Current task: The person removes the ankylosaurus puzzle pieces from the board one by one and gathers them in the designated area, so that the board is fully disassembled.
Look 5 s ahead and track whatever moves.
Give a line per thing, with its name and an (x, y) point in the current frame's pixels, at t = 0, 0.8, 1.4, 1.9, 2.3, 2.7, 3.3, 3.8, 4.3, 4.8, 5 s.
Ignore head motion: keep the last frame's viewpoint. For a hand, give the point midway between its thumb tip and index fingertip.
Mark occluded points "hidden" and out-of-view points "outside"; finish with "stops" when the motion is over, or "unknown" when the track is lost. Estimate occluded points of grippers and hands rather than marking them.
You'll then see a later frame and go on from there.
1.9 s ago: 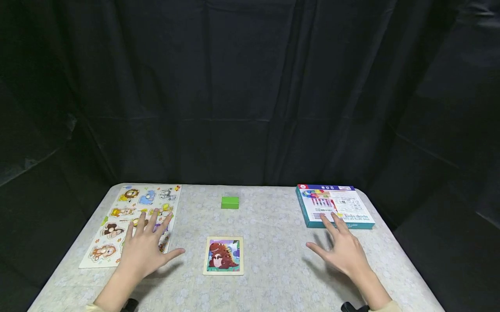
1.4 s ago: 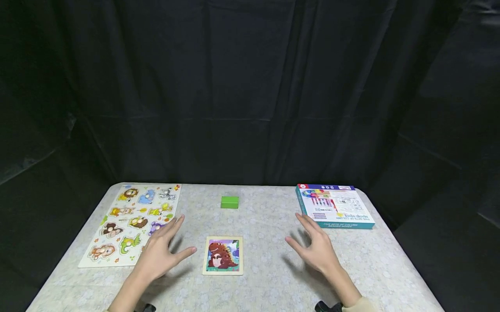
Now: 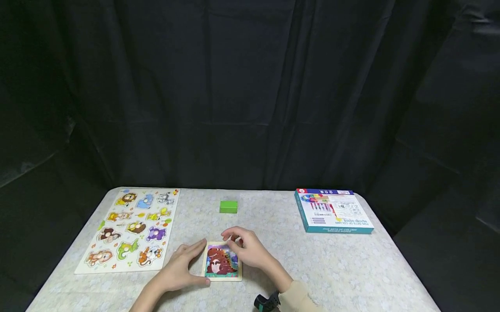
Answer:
right hand: (235, 234) (226, 243) stops

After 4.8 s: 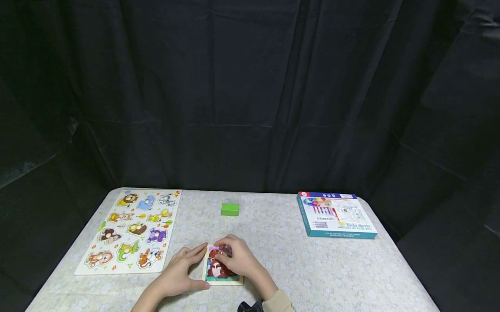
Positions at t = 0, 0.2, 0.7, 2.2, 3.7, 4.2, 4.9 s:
purple and red dinosaur head puzzle piece: (215, 250) (214, 250) (213, 248) (250, 241) stops
right hand: (225, 246) (225, 245) (225, 242) (260, 235) (257, 230) (231, 238) (229, 247)

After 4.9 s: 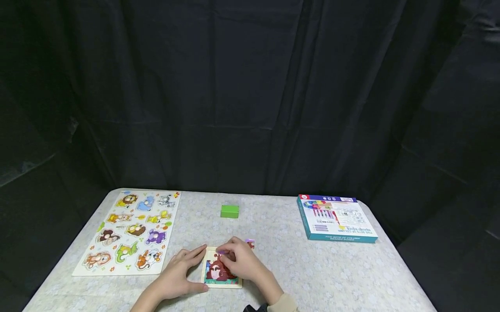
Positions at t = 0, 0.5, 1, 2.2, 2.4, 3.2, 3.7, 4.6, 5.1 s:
purple puzzle piece with dinosaur spikes: (223, 255) (223, 255) (223, 254) (223, 254) (223, 254) (224, 254) (224, 254) (223, 253) (227, 245)
right hand: (228, 250) (228, 250) (229, 251) (231, 248) (231, 250) (230, 250) (232, 251) (233, 249) (237, 241)

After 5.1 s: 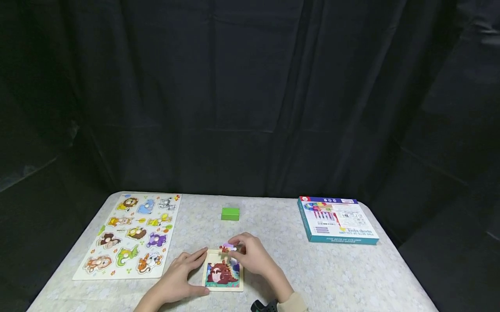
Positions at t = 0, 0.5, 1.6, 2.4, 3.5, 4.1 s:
purple puzzle piece with dinosaur spikes: (228, 248) (247, 241) (269, 248) stops
right hand: (238, 243) (257, 236) (278, 244) stops

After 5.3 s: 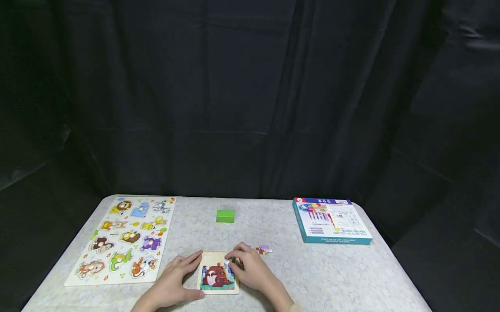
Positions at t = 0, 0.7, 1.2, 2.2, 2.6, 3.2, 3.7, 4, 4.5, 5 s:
purple, white and green puzzle piece: (230, 261) (230, 261) (230, 261) (229, 262) (230, 261) (229, 261) (229, 260) (229, 259) (229, 258) (239, 250)
right hand: (237, 255) (235, 257) (234, 256) (235, 258) (237, 256) (238, 256) (240, 254) (240, 254) (240, 252) (251, 242)

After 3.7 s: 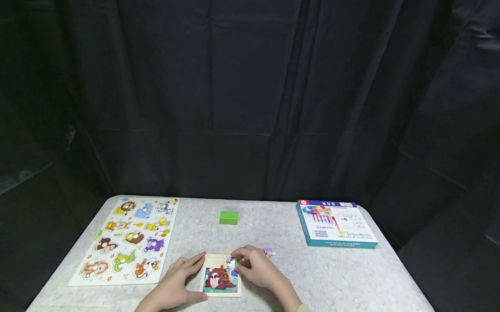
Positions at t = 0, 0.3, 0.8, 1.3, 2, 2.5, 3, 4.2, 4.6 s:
purple, white and green puzzle piece: (232, 262) (232, 262) (232, 260) (242, 252) (281, 242) (285, 252) stops
right hand: (243, 256) (243, 256) (243, 254) (254, 244) (291, 236) (294, 245) stops

